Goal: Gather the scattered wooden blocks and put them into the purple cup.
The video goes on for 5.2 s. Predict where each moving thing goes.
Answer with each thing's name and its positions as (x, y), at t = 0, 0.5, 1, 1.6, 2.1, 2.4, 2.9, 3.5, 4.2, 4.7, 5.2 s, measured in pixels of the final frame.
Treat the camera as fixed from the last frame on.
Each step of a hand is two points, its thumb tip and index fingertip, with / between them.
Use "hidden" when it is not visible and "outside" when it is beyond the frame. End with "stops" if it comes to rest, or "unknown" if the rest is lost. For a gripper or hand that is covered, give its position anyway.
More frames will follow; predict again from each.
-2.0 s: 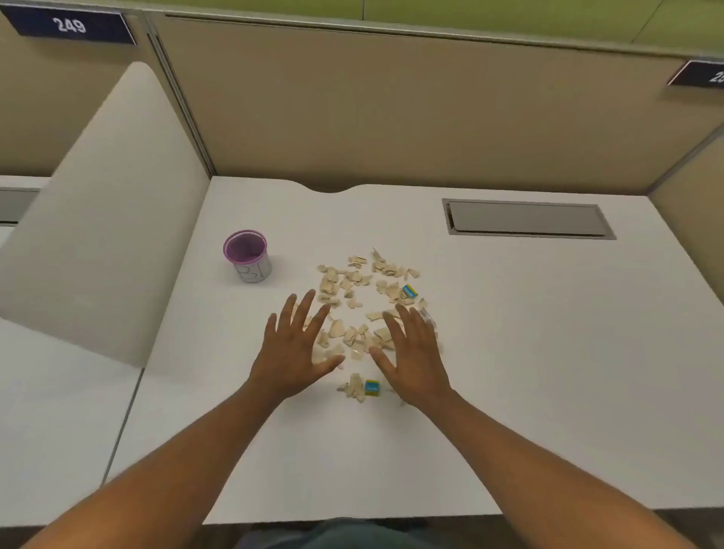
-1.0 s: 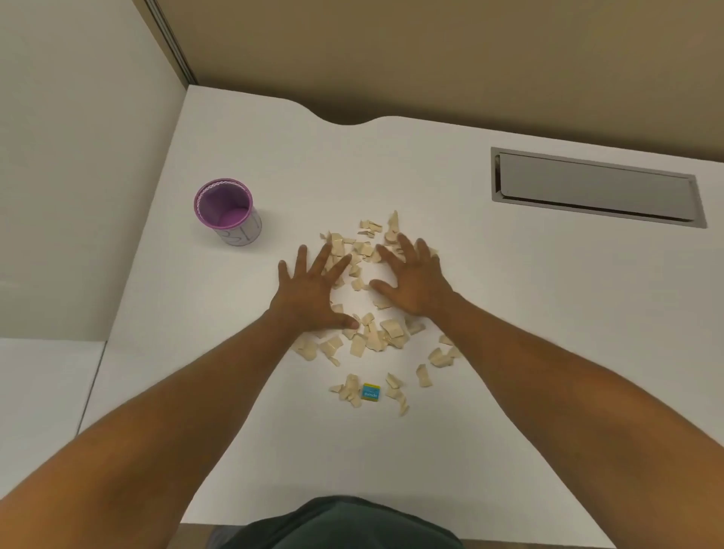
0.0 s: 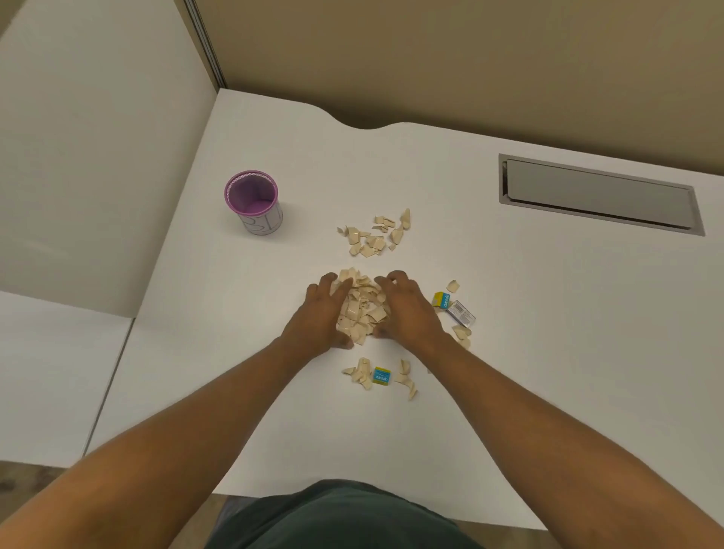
bunch of pale wooden pieces: (361, 307) (359, 303) (357, 301) (375, 311) (375, 313) (378, 311) (340, 246) (257, 199) stops
left hand: (352, 347)/(346, 278) (352, 324)/(356, 294) (330, 311)/(335, 299) (255, 196)/(256, 187) (264, 195)/(261, 185) (249, 172)/(259, 173) (298, 321)/(281, 275) (301, 331)/(280, 273) (309, 306)/(294, 272) (333, 327)/(329, 274) (348, 353)/(342, 290)
right hand: (376, 333)/(380, 279) (372, 318)/(366, 297) (382, 315)/(375, 305) (388, 322)/(376, 308) (387, 323)/(375, 308) (388, 323)/(379, 307) (320, 244)/(322, 245) (260, 205)/(247, 192) (387, 209)/(391, 201) (355, 292)/(345, 276) (362, 344)/(375, 277)

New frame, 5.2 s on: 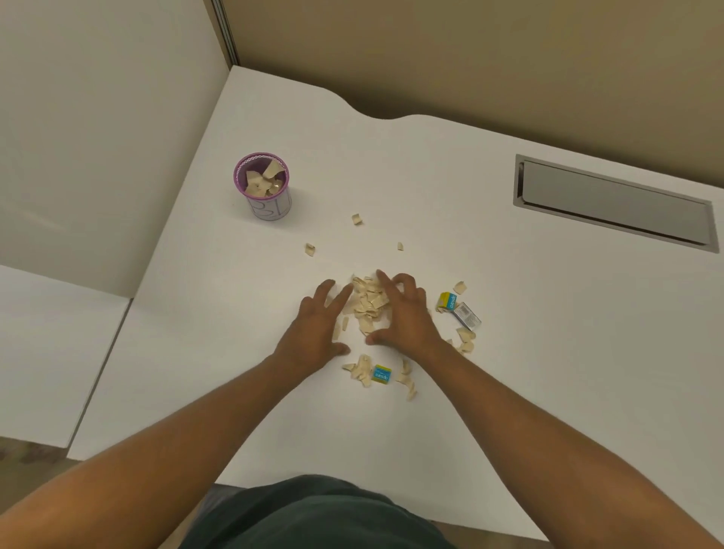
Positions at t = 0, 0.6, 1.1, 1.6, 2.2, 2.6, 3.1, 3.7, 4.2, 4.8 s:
left hand: (349, 348)/(347, 284) (347, 306)/(343, 304) (271, 178)/(266, 185) (266, 181)/(259, 176) (278, 183)/(283, 184) (306, 324)/(296, 276) (309, 341)/(295, 274) stops
right hand: (364, 340)/(382, 273) (369, 310)/(365, 302) (377, 316)/(372, 308) (378, 319)/(371, 309) (379, 314)/(377, 307) (313, 224)/(312, 218) (258, 185)/(260, 180) (271, 182)/(261, 180) (332, 232)/(348, 208) (336, 208)/(329, 183)

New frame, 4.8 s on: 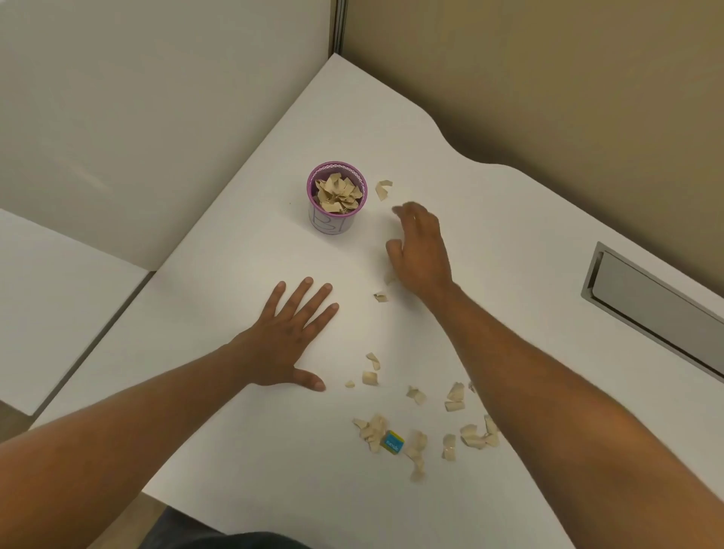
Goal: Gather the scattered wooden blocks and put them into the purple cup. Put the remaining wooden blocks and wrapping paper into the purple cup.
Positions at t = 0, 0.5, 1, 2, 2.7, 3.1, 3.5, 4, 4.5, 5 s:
small yellow and blue packet: (391, 441) (391, 441) (391, 441) (391, 441) (391, 441) (391, 441) (381, 419) (389, 418) stops
left hand: (327, 382)/(332, 300) (327, 382)/(333, 302) (323, 383)/(331, 303) (326, 381)/(331, 300) (326, 388)/(332, 307) (327, 418)/(343, 328) (361, 454)/(392, 365) (362, 426)/(394, 375) (379, 406)/(368, 397) (360, 265)/(342, 264)
right hand: (399, 245)/(400, 215) (382, 268)/(384, 246) (428, 304)/(457, 287) (366, 222)/(356, 212) (452, 336)/(453, 312) (433, 488)/(488, 423) (412, 439)/(436, 395) (387, 432)/(407, 381) (417, 429)/(408, 397) (416, 432)/(405, 408)

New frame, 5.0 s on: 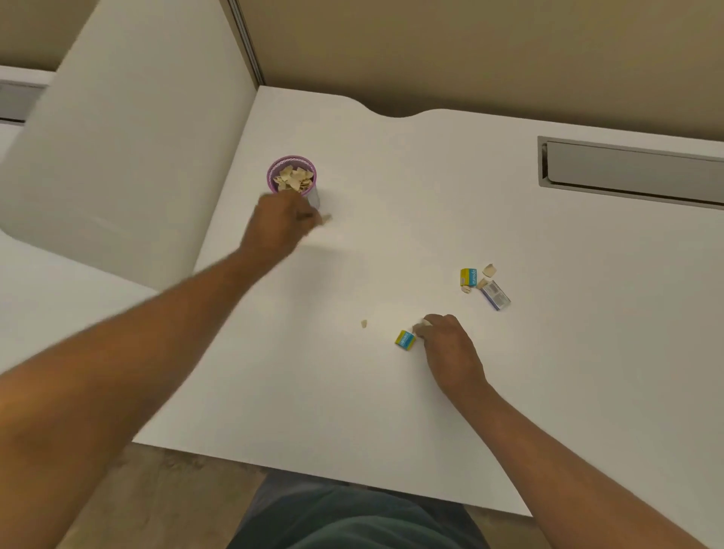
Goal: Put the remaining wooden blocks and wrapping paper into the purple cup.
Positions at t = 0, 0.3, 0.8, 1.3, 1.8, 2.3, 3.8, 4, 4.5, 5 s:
small yellow and blue packet: (468, 277) (468, 277) (468, 277) (468, 277) (468, 277) (468, 277) (468, 277) (468, 277) (454, 287) (439, 296)
white and blue barcode wrapper: (496, 295) (496, 295) (496, 295) (496, 295) hidden hidden (491, 281) (505, 300) (506, 308) (506, 308)
left hand: (324, 219)/(312, 226) (294, 176)/(288, 168) (298, 184)/(297, 182) (299, 171)/(307, 165) (340, 315)/(330, 265) (340, 335)/(329, 263) stops
right hand: (433, 345)/(417, 330) (432, 343)/(417, 329) (431, 340)/(416, 328) (432, 335)/(417, 324) (344, 216)/(332, 210) (296, 188)/(291, 188) (490, 288)/(496, 264) (497, 315)/(512, 281) (435, 289)/(433, 272) (460, 311)/(449, 292)

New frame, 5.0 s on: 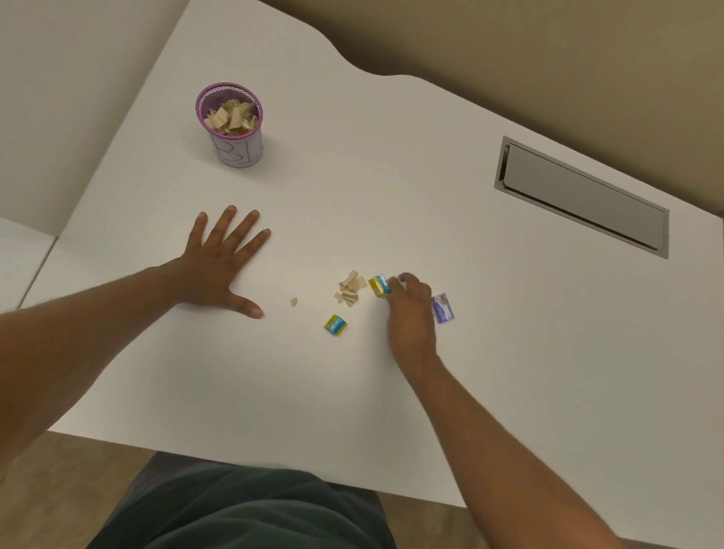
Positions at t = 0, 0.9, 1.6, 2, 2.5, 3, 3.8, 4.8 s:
small yellow and blue packet: (380, 285) (312, 288) (260, 179) (227, 109) stops
right hand: (397, 302)/(391, 281) (311, 306)/(303, 291) (268, 172)/(274, 162) (220, 116)/(224, 113) (227, 121)/(224, 107) (306, 204)/(302, 187) (302, 313)/(300, 316) (261, 103)/(246, 96)

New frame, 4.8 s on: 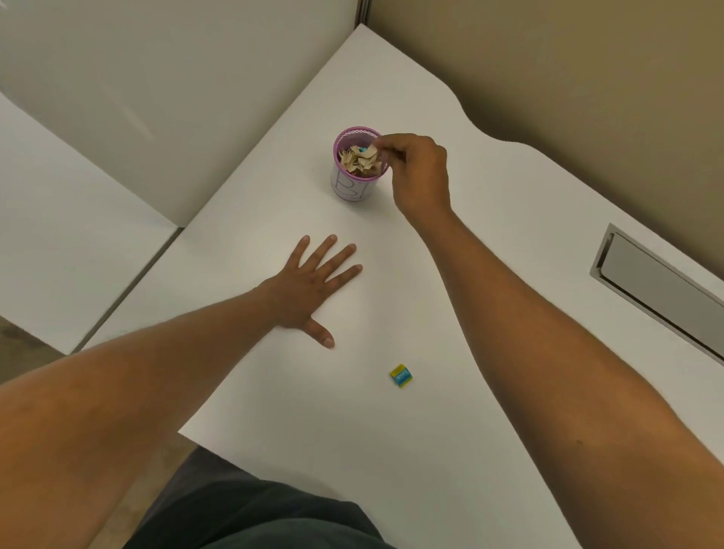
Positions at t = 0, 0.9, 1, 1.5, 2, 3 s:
small yellow and blue packet: (400, 375) (401, 376) (402, 380) (383, 237) (360, 150) (346, 151)
white and blue barcode wrapper: hidden (499, 385) (490, 383) (540, 350) (431, 285) (363, 143)
left hand: (337, 344)/(355, 262) (406, 392)/(414, 360) (399, 382)/(407, 366) (381, 253)/(378, 236) (355, 158)/(356, 152) (322, 218)/(331, 212)
right hand: (393, 155)/(381, 145) (489, 395)/(498, 373) (484, 387)/(488, 373) (547, 351)/(543, 335) (435, 286)/(447, 277) (363, 149)/(366, 157)

